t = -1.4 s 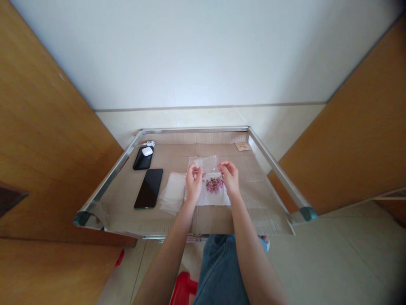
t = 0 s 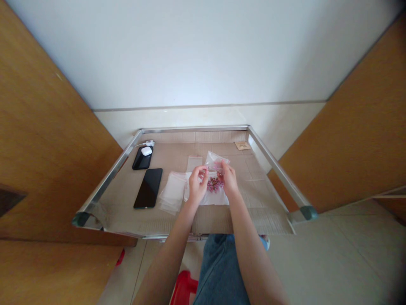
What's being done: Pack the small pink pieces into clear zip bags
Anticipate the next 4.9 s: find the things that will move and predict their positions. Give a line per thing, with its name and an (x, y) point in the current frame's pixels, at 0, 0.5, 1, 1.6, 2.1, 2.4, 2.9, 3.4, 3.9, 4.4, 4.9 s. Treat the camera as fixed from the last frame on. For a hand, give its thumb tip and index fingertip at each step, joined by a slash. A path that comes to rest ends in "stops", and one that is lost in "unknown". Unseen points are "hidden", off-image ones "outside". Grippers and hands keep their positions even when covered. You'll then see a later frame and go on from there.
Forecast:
clear zip bag: (217, 162) (217, 162) (214, 162) (212, 162) (211, 161) (208, 161) (197, 162) stops
left hand: (208, 172)/(208, 169) (210, 174)/(209, 164) (213, 175)/(205, 160) (213, 175)/(204, 160) (212, 175)/(203, 160) (209, 175)/(199, 160) (207, 174)/(193, 160) stops
right hand: (223, 160)/(215, 163) (225, 159)/(217, 164) (223, 159)/(213, 166) (222, 159)/(212, 165) (220, 161)/(213, 165) (219, 161)/(218, 169) (223, 160)/(222, 172) (217, 162)/(214, 173) (214, 163)/(209, 171) (219, 161)/(211, 170) (219, 161)/(209, 169)

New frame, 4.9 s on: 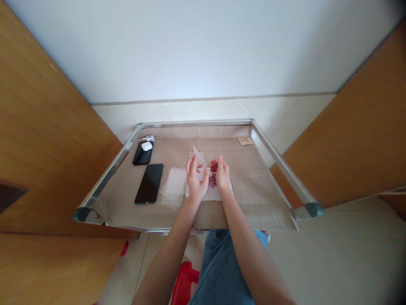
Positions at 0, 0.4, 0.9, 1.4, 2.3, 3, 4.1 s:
left hand: (207, 168)/(197, 155) (206, 169)/(196, 155) (205, 168)/(196, 155) (205, 168)/(195, 155) (203, 168)/(194, 155) (202, 167)/(194, 155) (193, 166)/(193, 162)
right hand: (221, 156)/(211, 165) (223, 157)/(211, 159) (212, 166)/(210, 164) (215, 167)/(211, 167) (203, 166)/(204, 161) (204, 167)/(205, 164) (218, 161)/(217, 167)

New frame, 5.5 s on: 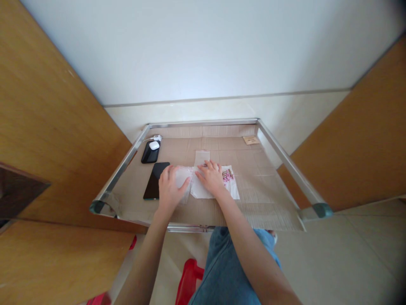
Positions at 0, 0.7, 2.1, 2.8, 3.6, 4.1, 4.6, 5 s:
clear zip bag: (202, 158) (204, 158) (202, 164) (205, 165) (204, 163) (205, 165) (209, 161) (212, 160)
left hand: (188, 178)/(179, 168) (190, 175)/(186, 167) (204, 163)/(205, 167) (207, 164)/(206, 167) (206, 168)/(206, 173) (208, 169)/(208, 174) (203, 164)/(197, 157) (205, 165)/(206, 164)
right hand: (197, 172)/(198, 168) (197, 172)/(200, 164) (218, 161)/(217, 159) (207, 169)/(205, 168) (209, 167)/(208, 171) (218, 161)/(215, 162) (223, 158)/(220, 159) (225, 157)/(226, 156)

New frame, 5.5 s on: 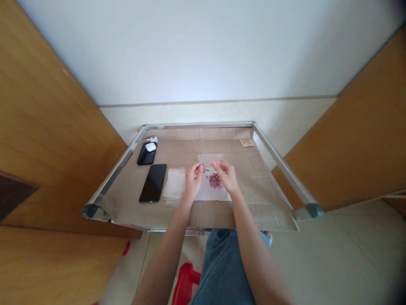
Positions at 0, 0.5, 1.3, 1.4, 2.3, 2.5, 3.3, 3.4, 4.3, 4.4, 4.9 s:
clear zip bag: (211, 163) (215, 159) (216, 158) (219, 157) (213, 162) (210, 163) (207, 166) (207, 166) (210, 165) (207, 163) (206, 163)
left hand: (203, 167)/(203, 166) (202, 166)/(202, 162) (207, 170)/(206, 162) (207, 170)/(205, 162) (203, 169)/(206, 170) (205, 169)/(206, 173) (201, 168)/(203, 173) (200, 168)/(202, 173) (200, 168)/(203, 173) (197, 168)/(201, 173) (196, 167)/(199, 171)
right hand: (213, 164)/(210, 167) (221, 157)/(213, 159) (228, 155)/(216, 158) (230, 154)/(218, 158) (225, 155)/(221, 166) (221, 156)/(218, 167) (218, 157)/(217, 168) (217, 157)/(218, 167) (224, 158)/(225, 166) (226, 158)/(227, 167) (221, 159)/(223, 171)

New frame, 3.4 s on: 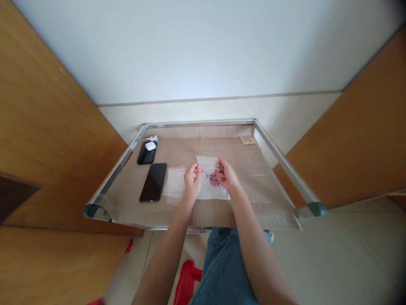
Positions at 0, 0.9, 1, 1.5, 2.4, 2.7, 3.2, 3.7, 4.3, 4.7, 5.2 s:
clear zip bag: (207, 164) (210, 164) (208, 162) (206, 161) (205, 162) (205, 162) (211, 158) (199, 178) (177, 184) hidden hidden
left hand: (200, 167)/(202, 172) (201, 167)/(203, 172) (198, 167)/(201, 172) (197, 166)/(199, 170) (196, 166)/(199, 170) (196, 166)/(199, 170) (212, 172)/(209, 171) (192, 175)/(187, 169) (167, 182)/(168, 177) (172, 182)/(172, 179) (175, 185)/(174, 181)
right hand: (218, 156)/(219, 166) (224, 156)/(226, 165) (227, 157)/(227, 165) (222, 158)/(223, 170) (221, 157)/(221, 169) (222, 157)/(220, 168) (220, 159)/(223, 156) (205, 170)/(205, 166) (239, 166)/(240, 165) (238, 170)/(239, 166) (232, 174)/(231, 169)

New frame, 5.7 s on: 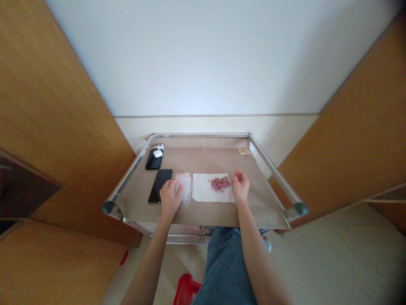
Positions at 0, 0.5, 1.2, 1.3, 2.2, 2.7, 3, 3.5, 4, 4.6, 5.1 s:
right hand: (233, 175)/(234, 172) (232, 173)/(232, 171) (230, 173)/(230, 171) (230, 173)/(230, 171) (231, 173)/(231, 171) (230, 173)/(230, 171) (231, 173)/(231, 172) (231, 173)/(231, 171) (231, 173)/(231, 171) (242, 178)/(241, 178) (248, 184)/(248, 185)

